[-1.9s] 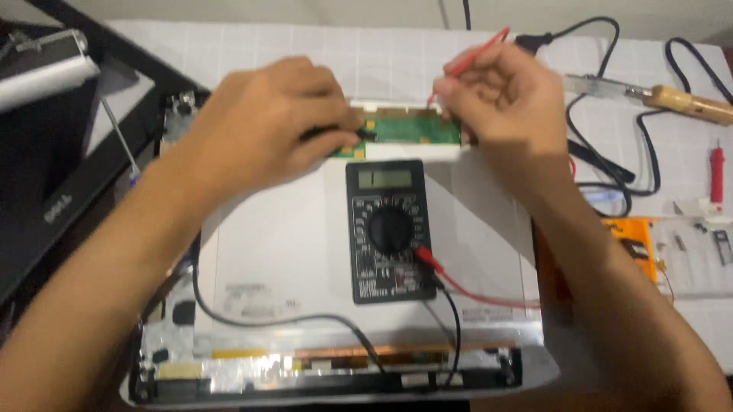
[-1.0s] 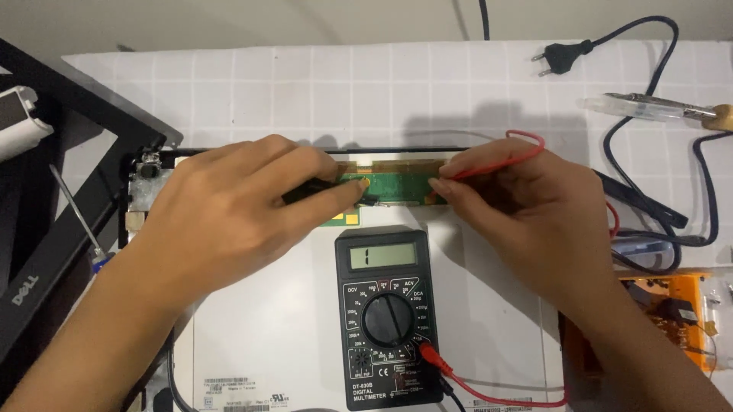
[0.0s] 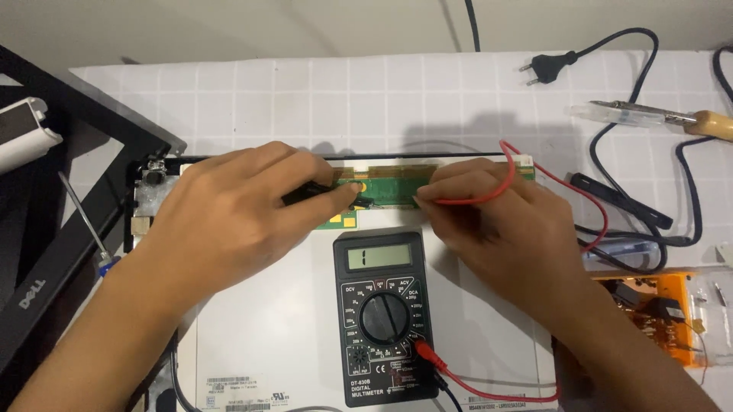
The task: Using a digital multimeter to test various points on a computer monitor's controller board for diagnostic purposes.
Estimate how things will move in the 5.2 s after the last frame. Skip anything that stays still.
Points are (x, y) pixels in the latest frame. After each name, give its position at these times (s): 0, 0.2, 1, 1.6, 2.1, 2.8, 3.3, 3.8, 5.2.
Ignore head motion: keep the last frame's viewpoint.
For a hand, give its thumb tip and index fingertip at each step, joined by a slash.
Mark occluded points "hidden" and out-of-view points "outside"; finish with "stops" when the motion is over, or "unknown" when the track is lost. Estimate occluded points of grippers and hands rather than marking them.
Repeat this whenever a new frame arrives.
red multimeter test lead: (472, 200) (473, 197) (475, 198) (467, 210) (497, 140) (485, 145) (490, 169) (511, 130) (475, 198)
right hand: (423, 201)/(431, 197) (425, 198)/(432, 196) (430, 200)/(439, 205) (415, 216)/(425, 208) (464, 168)/(463, 158) (449, 174)/(452, 163) (445, 170)/(453, 171) (466, 153)/(474, 152) (427, 199)/(435, 196)

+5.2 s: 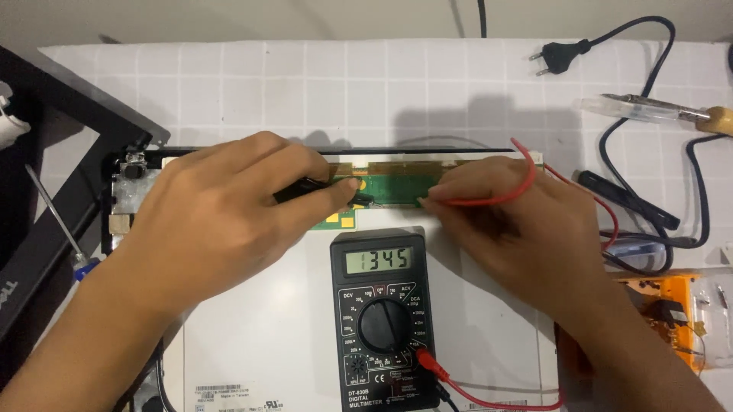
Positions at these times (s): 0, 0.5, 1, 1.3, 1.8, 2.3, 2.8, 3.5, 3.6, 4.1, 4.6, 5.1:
red multimeter test lead: (486, 201) (487, 200) (487, 205) (487, 199) (487, 194) (477, 196) (473, 211) (549, 113) (566, 115) (591, 135) (600, 143) (594, 148)
left hand: (330, 167)/(341, 187) (330, 168)/(342, 186) (318, 162)/(341, 186) (332, 168)/(342, 184) (339, 178)/(344, 182) (319, 168)/(335, 187) (321, 168)/(335, 189) (338, 181)/(342, 185) (339, 182)/(342, 185) (333, 185)/(342, 186) stops
right hand: (434, 200)/(443, 198) (436, 199)/(443, 193) (435, 197)/(441, 200) (437, 198)/(443, 195) (436, 201)/(443, 191) (435, 201)/(429, 196) (439, 199)/(426, 201) (507, 147)/(513, 136) (520, 145)/(523, 142) (544, 166)/(552, 158) (546, 175)/(556, 171) (542, 175)/(555, 178)

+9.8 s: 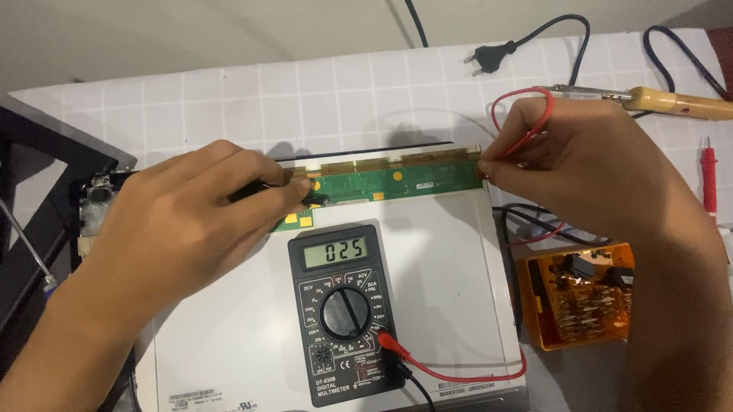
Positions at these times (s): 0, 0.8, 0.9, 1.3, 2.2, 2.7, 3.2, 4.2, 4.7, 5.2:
red multimeter test lead: (523, 140) (519, 115) (491, 129) (419, 165) (425, 178) stops
left hand: (295, 188)/(284, 198) (296, 199)/(287, 202) (298, 202)/(290, 200) (286, 185)/(280, 202) (287, 183)/(280, 202) (290, 186)/(273, 207) (293, 183)/(275, 205) (291, 181)/(277, 201) stops
right hand: (488, 171)/(495, 171) (461, 145)/(481, 148) (443, 159)/(455, 160) (377, 192)/(378, 186) (388, 196)/(392, 192) stops

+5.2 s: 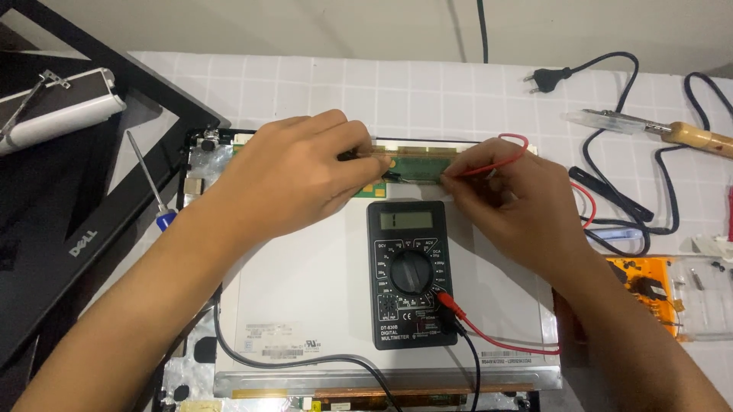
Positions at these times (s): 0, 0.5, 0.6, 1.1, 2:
red multimeter test lead: (490, 167) (490, 167) (489, 167) (489, 167) (503, 144)
right hand: (451, 181)/(455, 177) (450, 182)/(454, 177) (450, 181)/(454, 177) (451, 181)/(454, 177) (464, 161)/(472, 155)

